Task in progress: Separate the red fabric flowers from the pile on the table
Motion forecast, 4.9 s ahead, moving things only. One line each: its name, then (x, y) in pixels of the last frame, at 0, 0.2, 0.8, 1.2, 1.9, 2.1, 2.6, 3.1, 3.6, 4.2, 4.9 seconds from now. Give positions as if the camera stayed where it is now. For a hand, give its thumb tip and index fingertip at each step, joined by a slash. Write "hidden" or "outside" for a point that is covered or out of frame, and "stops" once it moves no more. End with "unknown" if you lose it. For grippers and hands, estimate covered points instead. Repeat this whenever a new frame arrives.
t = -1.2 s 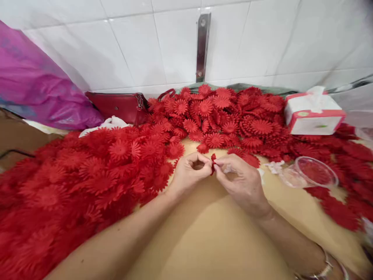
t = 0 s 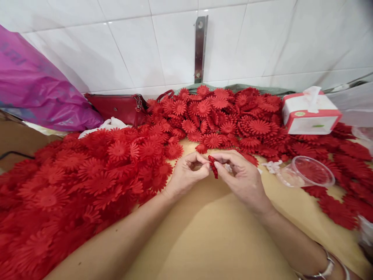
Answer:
stack of red fabric flowers: (213, 166) (213, 166) (213, 164) (211, 159) (224, 152) (219, 158) (210, 162) (209, 163) (212, 162) (225, 152) (218, 157)
red fabric flower: hidden hidden hidden hidden (212, 182) (222, 201) stops
left hand: (211, 167)/(207, 168) (211, 166)/(206, 167) (216, 164)/(209, 167) (208, 160)/(205, 163) (204, 181)/(203, 180) (207, 176)/(209, 170) (213, 159)/(206, 164) (214, 162)/(208, 168) (206, 156)/(214, 167) (209, 161)/(203, 165) (208, 162)/(209, 160)
right hand: (216, 163)/(211, 157) (216, 163)/(211, 155) (217, 163)/(214, 163) (220, 158)/(220, 160) (233, 149)/(236, 150) (228, 154)/(230, 154) (219, 161)/(219, 151) (215, 165)/(211, 160) (219, 161)/(215, 161) (230, 152)/(227, 153) (222, 157)/(223, 156)

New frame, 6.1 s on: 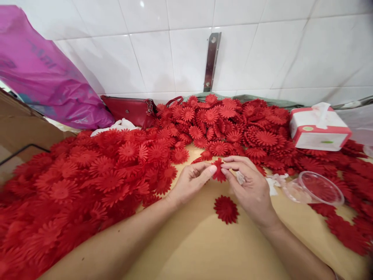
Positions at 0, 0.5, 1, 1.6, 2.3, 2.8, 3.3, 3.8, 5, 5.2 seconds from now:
stack of red fabric flowers: (219, 170) (217, 169) (237, 160) (218, 168) (216, 168) (215, 168) (230, 160) (227, 163) (216, 167) (213, 166)
left hand: (216, 166)/(218, 176) (219, 169)/(215, 175) (202, 164)/(197, 169) (218, 172)/(220, 176) (219, 172)/(217, 174) (221, 172)/(216, 176) (218, 170)/(212, 174) (193, 161)/(193, 147) (217, 170)/(215, 176) (217, 170)/(214, 176)
right hand: (225, 169)/(221, 168) (221, 172)/(219, 169) (236, 162)/(239, 163) (222, 172)/(223, 170) (224, 171)/(217, 166) (224, 170)/(219, 166) (234, 163)/(234, 161) (227, 166)/(233, 162) (222, 171)/(218, 166) (222, 172)/(217, 170)

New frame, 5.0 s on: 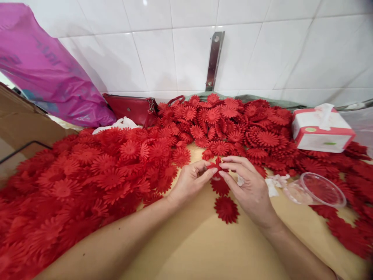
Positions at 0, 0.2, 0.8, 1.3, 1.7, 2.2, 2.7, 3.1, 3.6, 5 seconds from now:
stack of red fabric flowers: (217, 166) (214, 166) (221, 169) (238, 161) (241, 160) (231, 176) (219, 170) (218, 168) (217, 168) (218, 172)
left hand: (219, 170)/(216, 176) (219, 169)/(215, 175) (221, 169)/(216, 179) (210, 160)/(200, 150) (198, 155)/(197, 152) (229, 198)/(246, 183) (218, 174)/(215, 161) (223, 170)/(212, 177) (225, 171)/(214, 178) (221, 172)/(220, 178)
right hand: (224, 171)/(219, 166) (223, 172)/(218, 169) (234, 165)/(233, 168) (234, 162)/(242, 151) (240, 160)/(246, 148) (214, 180)/(213, 161) (225, 170)/(226, 158) (225, 170)/(228, 157) (224, 170)/(223, 172) (221, 171)/(223, 159)

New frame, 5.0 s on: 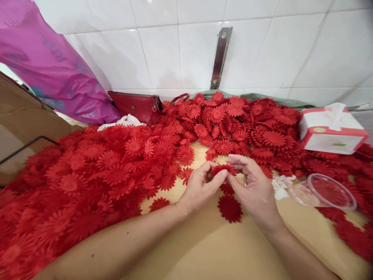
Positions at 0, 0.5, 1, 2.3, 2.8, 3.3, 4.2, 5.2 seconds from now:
stack of red fabric flowers: (223, 170) (215, 167) (225, 172) (223, 166) (225, 188) (216, 165) (222, 171) (221, 168)
left hand: (226, 171)/(225, 176) (227, 167)/(216, 175) (230, 168)/(217, 179) (230, 172)/(220, 178) (227, 187)/(232, 184) (221, 164)/(214, 171) (228, 170)/(217, 178) (228, 168)/(221, 175)
right hand: (226, 170)/(228, 157) (224, 173)/(222, 163) (242, 162)/(242, 164) (229, 169)/(227, 171) (235, 165)/(233, 158) (226, 172)/(222, 164) (244, 161)/(243, 163) (229, 171)/(231, 157)

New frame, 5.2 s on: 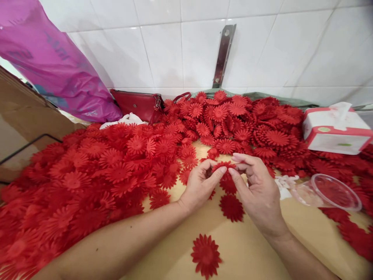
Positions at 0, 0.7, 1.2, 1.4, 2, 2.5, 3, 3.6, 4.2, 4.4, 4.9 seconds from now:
stack of red fabric flowers: (224, 167) (224, 166) (211, 161) (247, 211) (221, 170) (221, 168) (225, 172) (226, 173) (225, 169) (230, 167) (241, 162)
left hand: (230, 167)/(223, 174) (234, 168)/(224, 176) (213, 164)/(219, 164) (242, 200)/(257, 206) (230, 168)/(223, 176) (234, 168)/(226, 179) (229, 168)/(221, 176) (228, 170)/(221, 173) (231, 168)/(228, 179) (224, 163)/(225, 179) (215, 157)/(214, 164)
right hand: (232, 170)/(234, 156) (232, 169)/(229, 171) (239, 166)/(236, 158) (233, 170)/(224, 161) (233, 170)/(228, 159) (231, 169)/(228, 170) (256, 158)/(253, 160) (247, 164)/(239, 155) (232, 168)/(228, 167) (244, 163)/(240, 165) (246, 160)/(246, 160)

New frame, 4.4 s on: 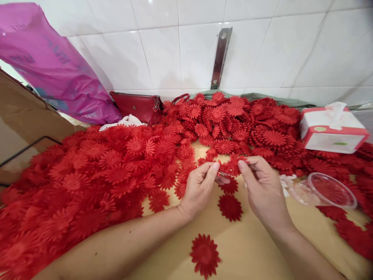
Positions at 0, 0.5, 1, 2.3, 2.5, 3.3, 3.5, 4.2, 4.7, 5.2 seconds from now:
stack of red fabric flowers: (227, 167) (238, 162) (228, 171) (222, 173) (219, 178) (202, 148) (218, 164) (199, 154) hidden hidden
left hand: (222, 163)/(223, 179) (212, 158)/(213, 164) (229, 168)/(234, 168) (228, 168)/(216, 182) (224, 166)/(214, 182) (204, 155)/(211, 145) (222, 167)/(222, 148) (207, 156)/(203, 159) (222, 182)/(228, 181) (219, 175)/(221, 176)
right hand: (241, 163)/(238, 165) (244, 160)/(244, 160) (233, 166)/(231, 165) (227, 168)/(221, 168) (220, 176)/(219, 175) (234, 166)/(229, 159) (236, 165)/(234, 156) (233, 167)/(229, 162) (232, 182)/(233, 187) (238, 211)/(226, 207)

